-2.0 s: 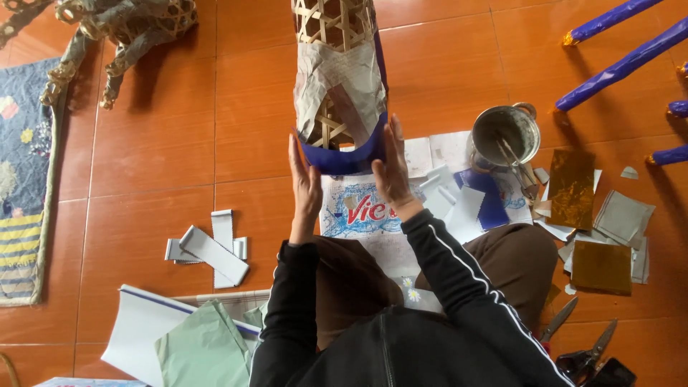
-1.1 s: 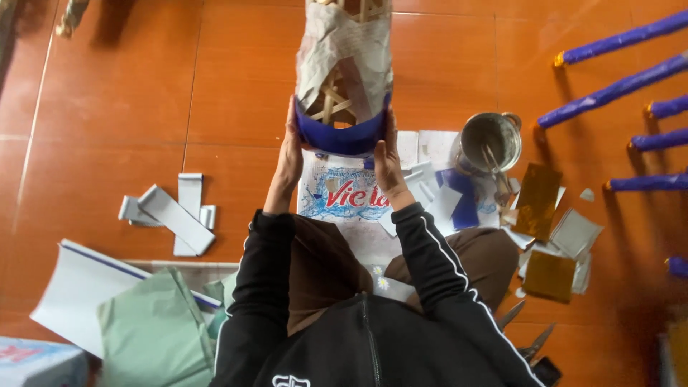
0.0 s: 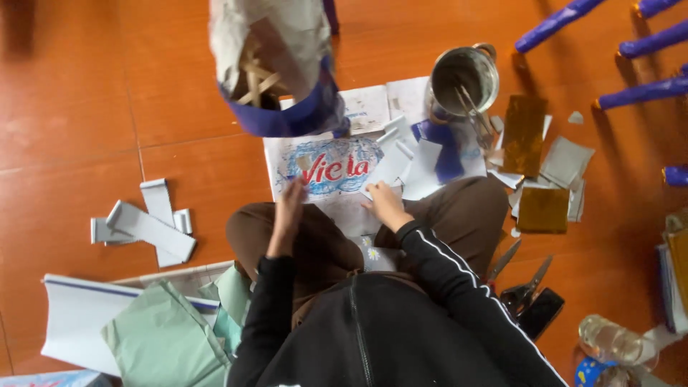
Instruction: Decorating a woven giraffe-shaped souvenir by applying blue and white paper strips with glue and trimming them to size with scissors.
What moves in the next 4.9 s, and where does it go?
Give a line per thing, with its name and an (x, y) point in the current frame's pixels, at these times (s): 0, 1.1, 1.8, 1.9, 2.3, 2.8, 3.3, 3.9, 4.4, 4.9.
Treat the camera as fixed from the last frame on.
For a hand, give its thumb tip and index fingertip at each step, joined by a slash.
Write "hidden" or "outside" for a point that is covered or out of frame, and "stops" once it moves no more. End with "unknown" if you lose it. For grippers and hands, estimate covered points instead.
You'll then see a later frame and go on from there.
blue paper strip with white back: (396, 148) (396, 148) (380, 129) (383, 128) (374, 148) (358, 158) (342, 171) (373, 172) (360, 175) (362, 169)
blue paper strip with white back: hidden hidden hidden hidden hidden (394, 156) (358, 179) (380, 177) (392, 158) (392, 158)
white paper strip with serrated edge: (423, 167) (423, 167) hidden hidden hidden (410, 154) (465, 157) (484, 145) stops
thin glue brush: (467, 105) (467, 105) (467, 105) (467, 105) (467, 105) (467, 105) (467, 105) (467, 105) (464, 93) (445, 97)
left hand: (300, 181)/(304, 183) (368, 159)/(364, 144) (377, 140)/(371, 136) (378, 142)/(373, 138) (369, 153)/(362, 148) (336, 156)/(326, 147) (336, 172)/(334, 166) (374, 180)/(353, 148) (353, 198)/(350, 198) (355, 189)/(351, 188)
right hand: (362, 203)/(367, 189) (421, 155)/(419, 151) (403, 150)/(398, 133) (402, 151)/(398, 136) (397, 167)/(390, 162) (435, 149)/(442, 137) (500, 139)/(527, 136) (376, 168)/(379, 163) (446, 115)/(444, 112) (442, 136)/(447, 117)

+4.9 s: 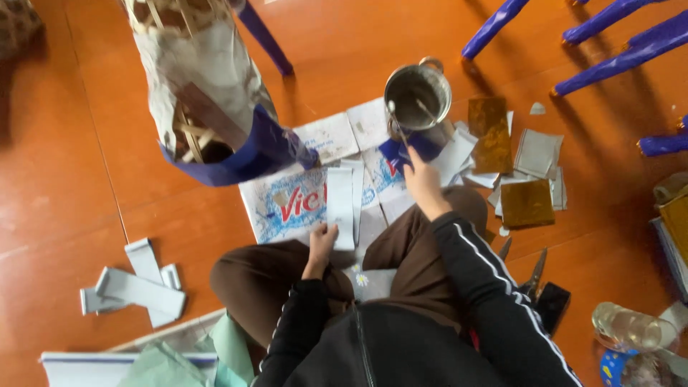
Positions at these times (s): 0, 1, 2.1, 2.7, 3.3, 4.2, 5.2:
blue paper strip with white back: (340, 206) (342, 204) (346, 203) (351, 209) (346, 221) (313, 223) (250, 163)
thin glue brush: (400, 127) (352, 179) (353, 183) (392, 161) (436, 136) stops
left hand: (338, 226)/(336, 225) (344, 238)/(333, 226) (346, 230)/(341, 231) (349, 234)/(346, 237) (332, 223)/(332, 222) (308, 229)/(303, 222) (172, 163)/(203, 176)
right hand: (407, 163)/(409, 144) (380, 206)/(369, 195) (381, 204)/(371, 195) (396, 169)/(401, 162) (364, 209)/(359, 197) (321, 223)/(317, 209) (320, 135)/(311, 161)

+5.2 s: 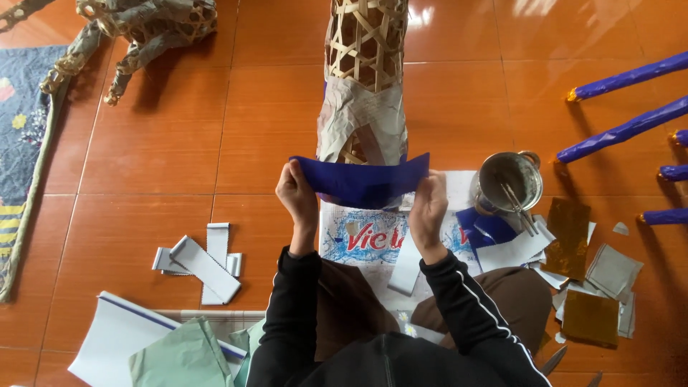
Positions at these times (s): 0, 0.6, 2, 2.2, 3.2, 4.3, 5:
blue paper strip with white back: (360, 181) (363, 178) (355, 178) (355, 176) (354, 178) (340, 163) (340, 163)
blue paper strip with white back: (406, 266) (406, 266) (406, 266) (406, 266) (406, 266) (399, 237) (391, 243)
thin glue brush: (516, 209) (516, 209) (516, 209) (516, 209) (516, 209) (516, 209) (521, 185)
left hand: (292, 161)/(307, 178) (295, 157)/(310, 177) (316, 149)/(322, 137) (313, 147)/(319, 135) (303, 147)/(323, 154) (392, 273)/(374, 261) (380, 275)/(370, 270)
right hand: (428, 178)/(409, 195) (429, 176)/(410, 190) (401, 168)/(402, 142) (398, 164)/(399, 141) (390, 182)/(379, 173) (397, 257)/(399, 234) (502, 205)/(504, 196)

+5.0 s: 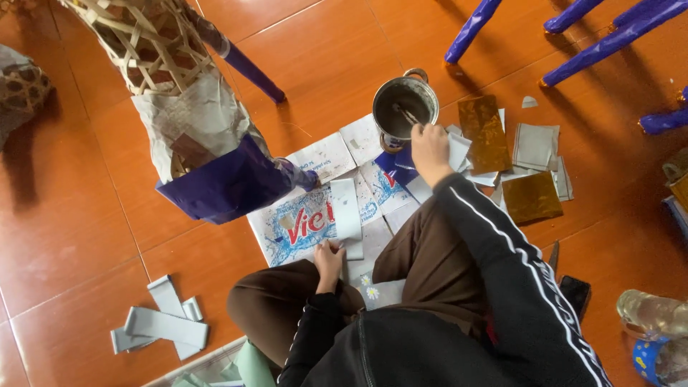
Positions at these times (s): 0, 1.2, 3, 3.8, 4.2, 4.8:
blue paper strip with white back: (345, 212) (343, 210) (340, 216) (241, 233) (206, 166) (228, 153)
thin glue brush: (410, 117) (336, 190) (416, 134) stops
left hand: (346, 247)/(336, 247) (344, 234)/(333, 232) (326, 230)/(332, 228) (180, 269)/(180, 265) (105, 190)/(147, 207) (154, 159)/(179, 181)
right hand: (419, 134)/(418, 125) (372, 214)/(359, 200) (344, 237)/(340, 236) (299, 190)/(300, 193) (265, 116)/(267, 137) (269, 116)/(272, 147)

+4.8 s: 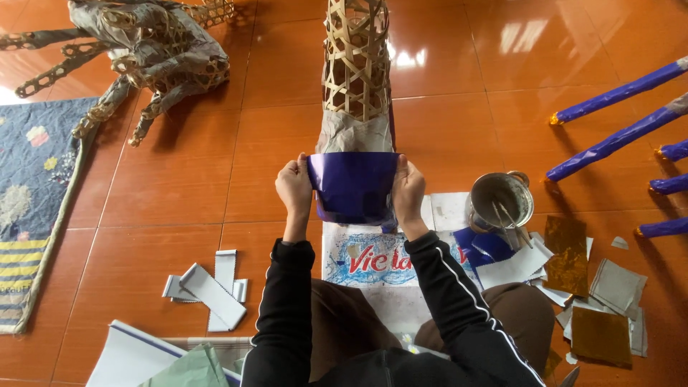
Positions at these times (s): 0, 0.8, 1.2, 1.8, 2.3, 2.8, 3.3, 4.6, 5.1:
blue paper strip with white back: (353, 172) (356, 172) (354, 173) (354, 176) (344, 170) (339, 168) (332, 194) stops
pale paper strip with curled ends: (213, 296) (213, 296) (213, 296) (213, 296) (213, 296) (213, 296) (213, 296) (207, 300) (173, 314)
left hand: (302, 154)/(306, 177) (309, 159)/(315, 178) (314, 160)/(318, 168) (316, 161)/(324, 159) (307, 183)/(310, 162) (305, 183)/(314, 163) (292, 207)/(289, 190) (224, 333)/(222, 336) (202, 309)/(203, 307)
right hand: (404, 159)/(390, 182) (403, 158)/(394, 186) (397, 160)/(392, 180) (394, 164)/(395, 149) (388, 184)/(390, 155) (390, 184)/(387, 158) (429, 212)/(423, 197) (430, 315)/(427, 316) (403, 315)/(399, 306)

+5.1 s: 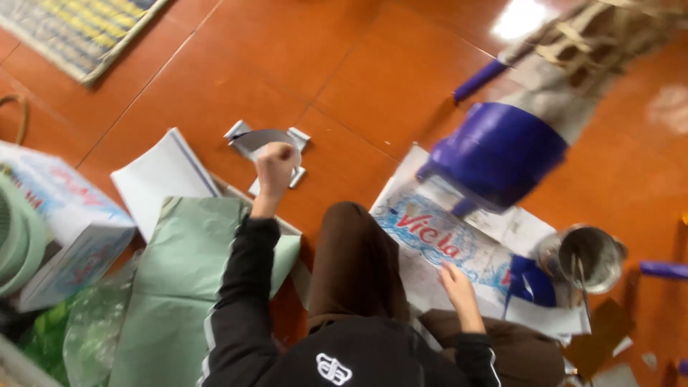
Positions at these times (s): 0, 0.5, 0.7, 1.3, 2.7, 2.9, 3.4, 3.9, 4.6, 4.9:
pale paper strip with curled ends: (261, 145) (420, 255) (420, 229) (420, 234) (441, 223) (442, 229) (449, 254) (443, 249) (437, 216) (447, 221)
red-handled scissors: hidden outside outside outside (545, 341) (544, 341) (567, 309) (502, 309) (517, 320) (519, 317)
left hand: (291, 157)/(292, 155) (446, 258)/(448, 241) (449, 261)/(457, 209) (471, 230)/(478, 203) (449, 228)/(455, 202) (441, 236)/(454, 212) (453, 263)/(466, 239) (431, 229)/(442, 255) (427, 240)/(443, 212) (428, 232)/(452, 212)
right hand: (440, 273)/(439, 265) (416, 252)/(413, 243) (429, 245)/(428, 233) (478, 380)/(492, 376) (508, 343)/(461, 311) (522, 338)/(462, 314) (496, 299)/(497, 278) (447, 279)/(456, 269) (483, 331)/(445, 304) (489, 320)/(445, 298)

